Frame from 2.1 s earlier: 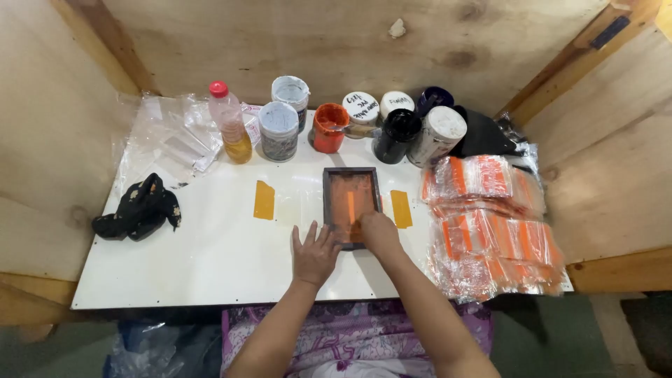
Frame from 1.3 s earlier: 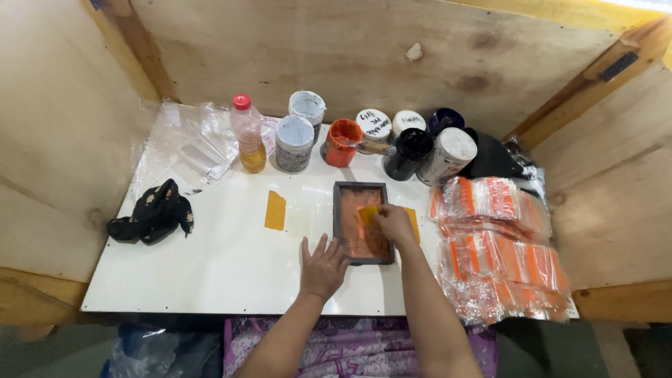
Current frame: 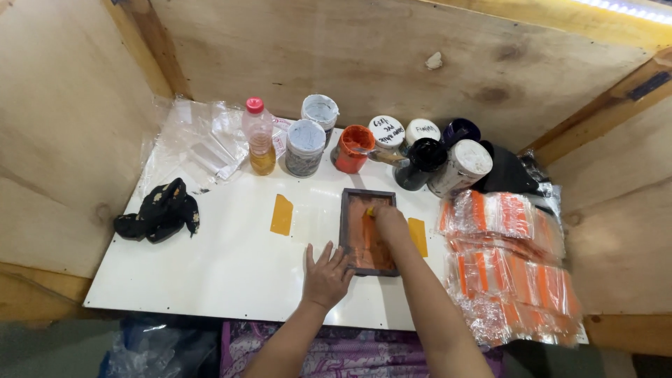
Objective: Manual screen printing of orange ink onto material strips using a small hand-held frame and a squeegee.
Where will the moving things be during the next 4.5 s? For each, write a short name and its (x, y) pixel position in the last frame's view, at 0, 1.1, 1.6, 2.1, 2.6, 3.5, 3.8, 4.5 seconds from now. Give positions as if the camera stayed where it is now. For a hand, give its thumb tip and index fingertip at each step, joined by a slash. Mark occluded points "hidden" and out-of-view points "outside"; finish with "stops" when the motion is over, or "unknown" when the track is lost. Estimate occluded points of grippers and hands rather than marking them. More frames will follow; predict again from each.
small yellow squeegee: (371, 212) (367, 247) (384, 203) (370, 240) (364, 233) (369, 208) (368, 228) (385, 202)
right hand: (382, 217)/(378, 222) (378, 255)/(374, 252) (393, 209)/(388, 208) (378, 242)/(377, 242) (373, 238)/(368, 238) (373, 211)/(368, 209) (370, 240)/(368, 234) (390, 206)/(385, 204)

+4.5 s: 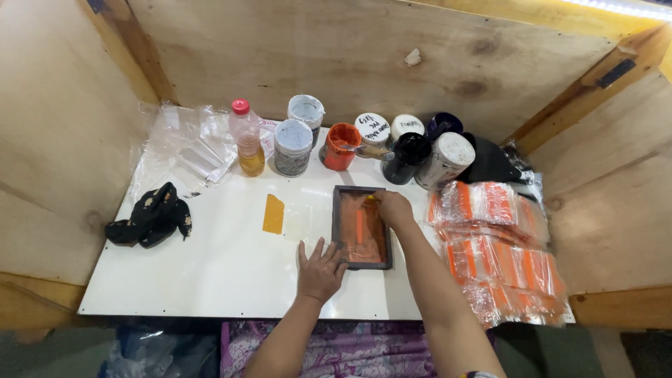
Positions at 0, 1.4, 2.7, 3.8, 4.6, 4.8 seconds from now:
small dark screen printing frame: (361, 227) (361, 227) (361, 227) (366, 230) (339, 229) (330, 226)
small yellow squeegee: (374, 197) (356, 208) (329, 259) stops
left hand: (347, 264)/(341, 252) (347, 263)/(341, 253) (325, 243)/(326, 229) (327, 250)/(331, 238) (309, 248)/(304, 236) (317, 259)/(302, 239)
right hand: (379, 201)/(374, 199) (365, 214)/(359, 211) (390, 252)/(398, 250) (394, 257)/(395, 256) (368, 255)/(369, 252) (358, 252)/(359, 250)

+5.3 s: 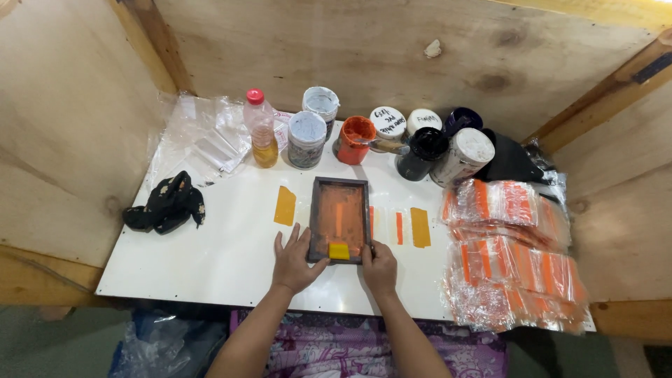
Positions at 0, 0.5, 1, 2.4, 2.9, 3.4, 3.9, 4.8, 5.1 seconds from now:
small yellow squeegee: (339, 251) (339, 251) (339, 251) (329, 241) (330, 242) (350, 231) (340, 197) (336, 197) (334, 202)
left hand: (329, 259)/(311, 231) (329, 259)/(312, 234) (327, 260)/(308, 235) (315, 213)/(315, 205) stops
right hand: (366, 247)/(367, 245) (366, 248)/(368, 245) (365, 248)/(368, 247) (332, 250)/(333, 240) (341, 245)/(339, 244) (359, 229)/(349, 230) (346, 203)/(343, 199) (341, 202)/(340, 199) (344, 208)/(338, 206)

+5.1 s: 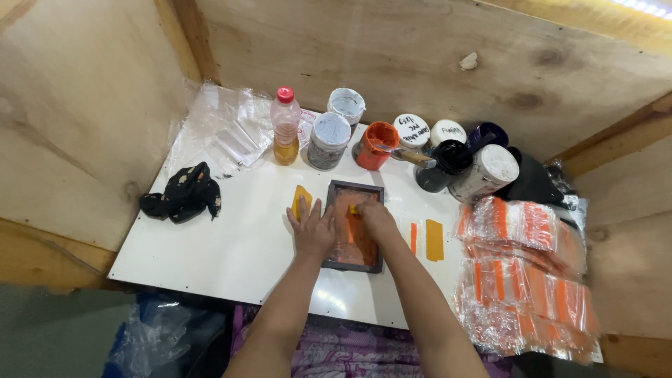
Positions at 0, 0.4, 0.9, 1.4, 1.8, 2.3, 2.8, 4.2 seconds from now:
small yellow squeegee: (354, 210) (350, 237) (368, 220) (353, 202) (348, 246) (351, 201) (347, 244) (323, 255)
left hand: (333, 218)/(333, 210) (332, 218)/(333, 210) (333, 220)/(333, 211) (331, 219)/(332, 210) (332, 219)/(334, 210) (330, 219)/(333, 210) (331, 220)/(333, 211) (311, 237)/(317, 226)
right hand: (363, 216)/(356, 213) (351, 248)/(350, 243) (369, 225)/(370, 220) (354, 205)/(353, 202) (355, 255)/(350, 248) (357, 204)/(352, 201) (360, 253)/(351, 247) (378, 254)/(382, 253)

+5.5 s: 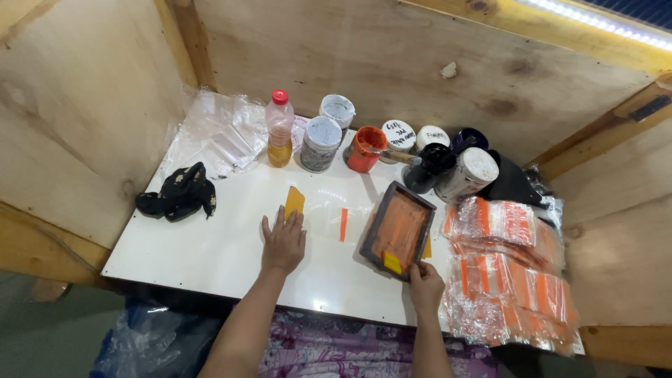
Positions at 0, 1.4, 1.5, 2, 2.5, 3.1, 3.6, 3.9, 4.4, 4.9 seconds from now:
small dark screen printing frame: (398, 231) (320, 219) stops
small yellow squeegee: (392, 262) (392, 262) (392, 262) (315, 251) (314, 245) (325, 203) (318, 229) (309, 245) (322, 247) (333, 217)
left hand: (304, 232)/(302, 215) (292, 235)/(289, 220) (292, 234)/(289, 221) (301, 215)/(297, 205) (303, 213)/(302, 197) (298, 212)/(300, 199) stops
right hand: (413, 266)/(413, 264) (339, 246)/(340, 248) (338, 247)/(340, 247) (315, 256)/(324, 244) (322, 251)/(318, 242) (328, 204)/(327, 202) (327, 230)/(321, 225) (308, 244)/(308, 241) (329, 247)/(330, 249) (337, 216)/(338, 215)

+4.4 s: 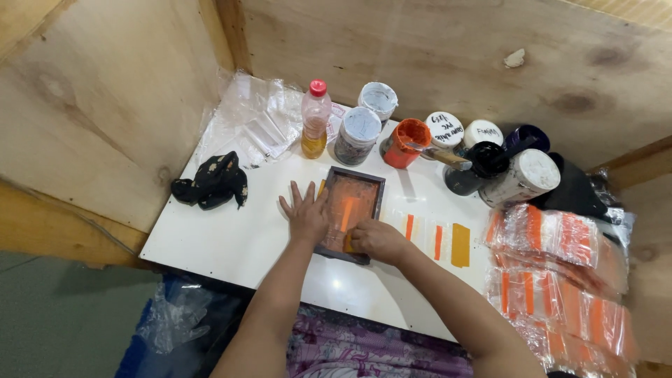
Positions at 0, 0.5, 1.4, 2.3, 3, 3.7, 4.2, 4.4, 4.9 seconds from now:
small yellow squeegee: (350, 243) (362, 212) (352, 196) (342, 222) (347, 199) (357, 198) (352, 220) (349, 240) (347, 190)
right hand: (357, 245)/(357, 247) (367, 214)/(368, 212) (357, 200)/(354, 199) (343, 234)/(343, 229) (356, 204)/(351, 202) (362, 204)/(358, 200) (362, 224)/(359, 227) (358, 244)/(357, 249) (343, 190)/(342, 188)

